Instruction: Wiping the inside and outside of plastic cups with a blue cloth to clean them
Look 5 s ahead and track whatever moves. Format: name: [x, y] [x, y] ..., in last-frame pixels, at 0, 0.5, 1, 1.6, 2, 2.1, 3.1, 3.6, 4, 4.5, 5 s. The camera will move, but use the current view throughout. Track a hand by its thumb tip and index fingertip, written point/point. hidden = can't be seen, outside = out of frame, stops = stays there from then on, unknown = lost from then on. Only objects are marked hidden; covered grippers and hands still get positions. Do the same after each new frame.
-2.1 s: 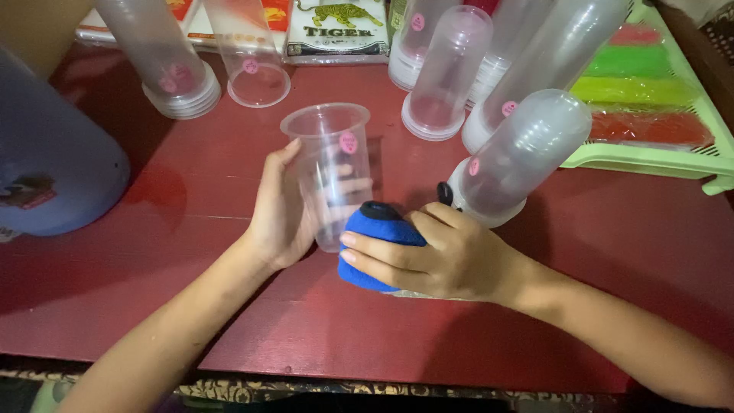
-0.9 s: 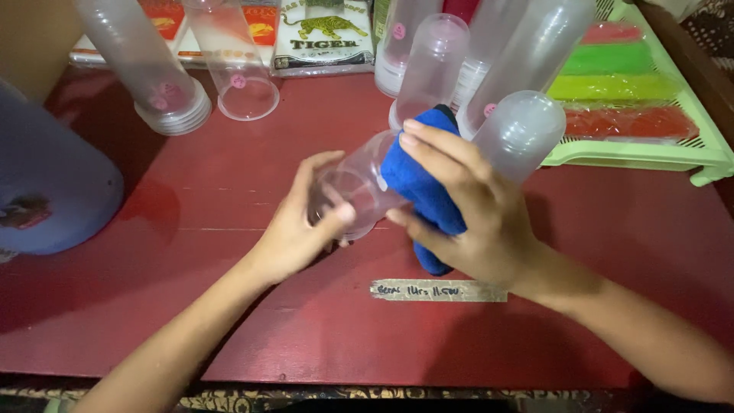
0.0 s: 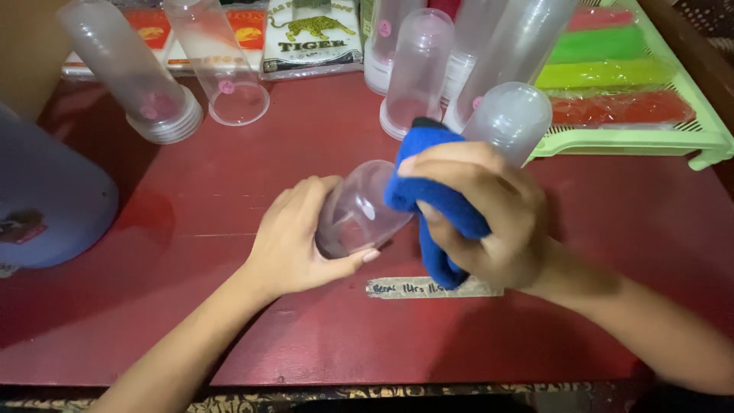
clear plastic cup with pink sticker: [361, 210] [362, 208] [356, 206] [366, 219] [307, 170] [301, 164] [308, 157] [317, 127] [373, 196] [372, 228] [346, 243]
blue cloth with black trim: [436, 197] [446, 203] [431, 194] [434, 190] [431, 211] [422, 215] [424, 190] [421, 198] [455, 190] [424, 200] [396, 222]
left hand: [373, 256]/[345, 189] [375, 251]/[333, 181] [372, 249]/[330, 181] [378, 264]/[344, 189] [326, 200]/[302, 155] [300, 181]/[309, 154] [282, 170]/[269, 144] [265, 163]/[294, 161] [353, 239]/[361, 218] [384, 283]/[381, 203] [348, 239]/[351, 173]
right hand: [430, 203]/[415, 170] [422, 203]/[417, 183] [410, 211]/[401, 188] [411, 201]/[402, 184] [409, 232]/[402, 204] [401, 238]/[390, 207] [410, 220]/[401, 184] [389, 248]/[412, 204] [417, 249]/[450, 195] [430, 243]/[415, 168] [394, 224]/[371, 169]

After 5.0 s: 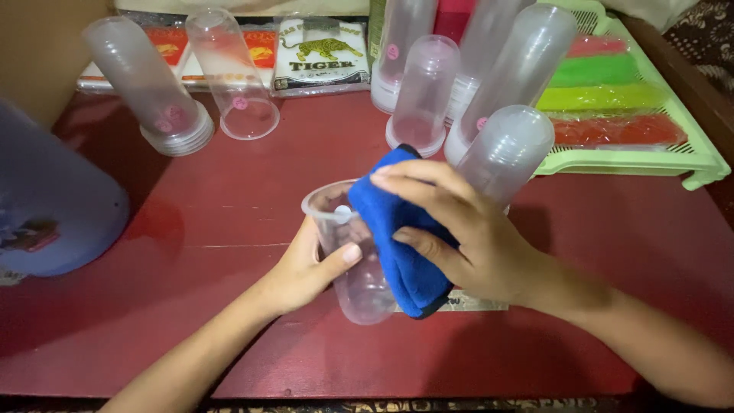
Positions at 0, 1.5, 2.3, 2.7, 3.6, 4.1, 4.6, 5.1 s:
clear plastic cup with pink sticker: [353, 252] [339, 227] [340, 238] [337, 245] [333, 246] [336, 241] [328, 265] [330, 261]
blue cloth with black trim: [404, 232] [402, 225] [406, 224] [408, 217] [405, 210] [401, 216] [407, 216] [407, 227]
left hand: [356, 249]/[358, 186] [354, 245]/[338, 174] [355, 243]/[343, 169] [332, 219]/[350, 179] [313, 206]/[354, 184] [327, 217]/[350, 180] [291, 215]/[370, 210] [284, 191]/[357, 200]
right hand: [402, 234]/[381, 182] [397, 247]/[386, 203] [404, 231]/[393, 188] [409, 222]/[397, 176] [410, 203]/[401, 166] [404, 222]/[396, 179] [399, 203]/[385, 170] [421, 202]/[409, 161]

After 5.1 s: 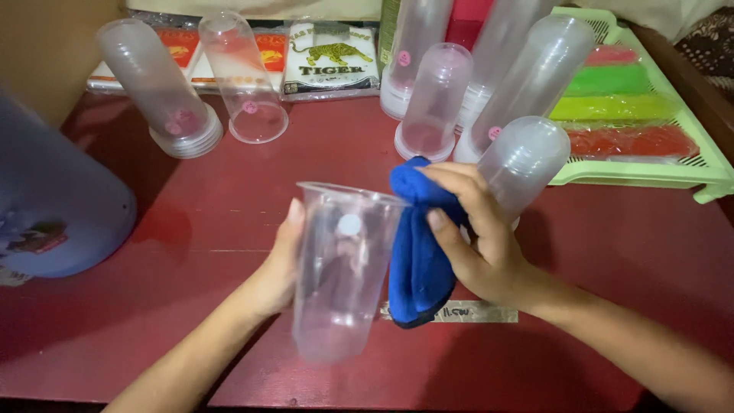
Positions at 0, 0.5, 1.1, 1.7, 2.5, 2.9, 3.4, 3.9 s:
clear plastic cup with pink sticker: [342, 271] [336, 265] [338, 266] [332, 271] [301, 251] [296, 225] [352, 201] [390, 218]
blue cloth with black trim: [424, 241] [415, 242] [413, 245] [405, 250] [463, 267] [373, 298] [383, 299] [383, 299]
left hand: [297, 199]/[369, 209] [315, 226]/[364, 200] [322, 226]/[357, 196] [316, 208]/[369, 208] [252, 179]/[341, 185] [235, 179]/[314, 180] [290, 175]/[344, 177] [333, 195]/[355, 189]
right hand: [436, 214]/[425, 172] [430, 236]/[417, 189] [424, 244]/[408, 198] [419, 232]/[404, 186] [463, 254]/[428, 235] [373, 350]/[331, 308] [375, 291]/[422, 195] [398, 282]/[422, 182]

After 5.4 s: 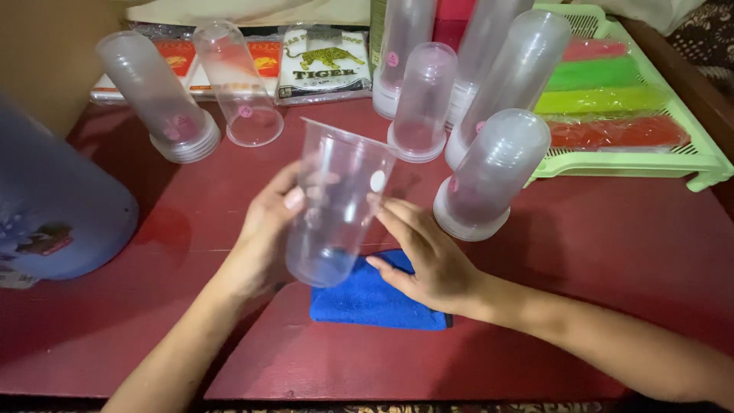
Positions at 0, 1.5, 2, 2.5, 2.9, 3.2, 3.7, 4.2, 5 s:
clear plastic cup with pink sticker: [338, 203] [305, 165] [158, 42] [121, 55] [143, 79] [146, 81] [149, 86] [153, 91] [153, 91]
left hand: [295, 194]/[316, 161] [256, 169]/[294, 186] [129, 126]/[121, 100] [180, 152]/[135, 130] [181, 154]/[102, 125] [181, 156]/[102, 125] [187, 153]/[155, 152] [186, 144]/[107, 117] [429, 229]/[432, 159]
right hand: [370, 254]/[373, 210] [298, 206]/[305, 130] [129, 53]/outside [69, 31]/[124, 18] [147, 89]/[128, 43] unknown

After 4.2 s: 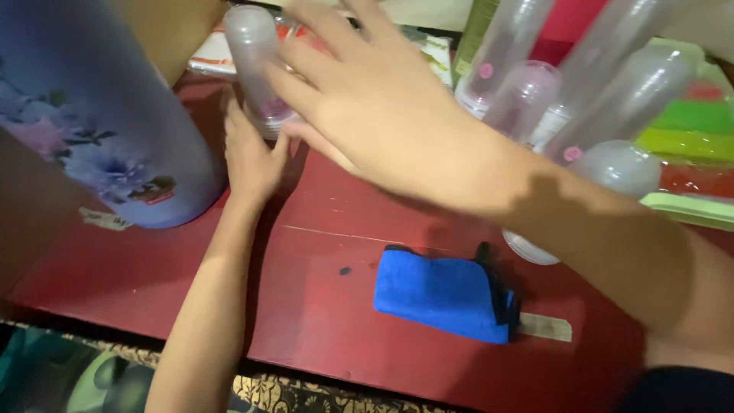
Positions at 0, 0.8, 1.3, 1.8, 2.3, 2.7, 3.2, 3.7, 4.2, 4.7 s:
blue cloth with black trim: [444, 295] [444, 295] [444, 295] [444, 295] [444, 295] [444, 295] [444, 295] [424, 298] [448, 286] [532, 244]
clear plastic cup with pink sticker: [608, 178] [579, 199] [566, 202] [563, 204] [678, 108] [704, 146] [565, 183] [441, 131] [405, 173] [418, 186]
left hand: [288, 123]/[229, 87] [512, 243]/[526, 177] [548, 271]/[554, 180] [538, 274]/[542, 169] [544, 266]/[558, 169] [557, 259]/[569, 148] [522, 279]/[491, 139] [419, 167]/[398, 88] [385, 114]/[431, 142] [408, 128]/[452, 164]
right hand: [292, 127]/[291, 72] [563, 222]/[605, 191] [557, 229]/[596, 189] [538, 236]/[583, 190] [637, 177]/[723, 84] [682, 214]/outside [622, 217]/[543, 168] [449, 332]/[411, 282] [469, 297]/[445, 272] [547, 247]/[564, 172]

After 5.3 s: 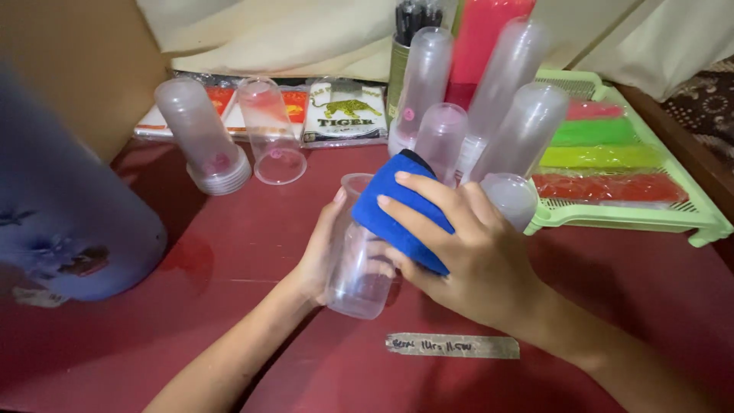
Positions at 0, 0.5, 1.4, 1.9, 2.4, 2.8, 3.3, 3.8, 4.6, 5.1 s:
blue cloth with black trim: [407, 212] [392, 238] [375, 280] [403, 228] [395, 308] [395, 238] [387, 284] [378, 294] [380, 328] [410, 231]
clear plastic cup with pink sticker: [364, 247] [353, 240] [351, 235] [356, 245] [348, 240] [353, 247] [358, 235] [362, 242] [375, 245] [371, 242]
left hand: [342, 190]/[396, 213] [329, 185]/[385, 200] [329, 185]/[385, 213] [337, 190]/[385, 203] [318, 190]/[375, 202] [334, 188]/[389, 204] [335, 187]/[379, 217] [341, 191]/[393, 222] [361, 203]/[373, 208] [356, 197]/[395, 203]
right hand: [392, 249]/[379, 206] [396, 274]/[371, 233] [383, 305]/[355, 285] [403, 255]/[383, 225] [394, 331]/[360, 311] [399, 270]/[371, 243] [389, 318]/[356, 289] [388, 324]/[345, 299] [383, 359]/[346, 340] [415, 262]/[381, 236]

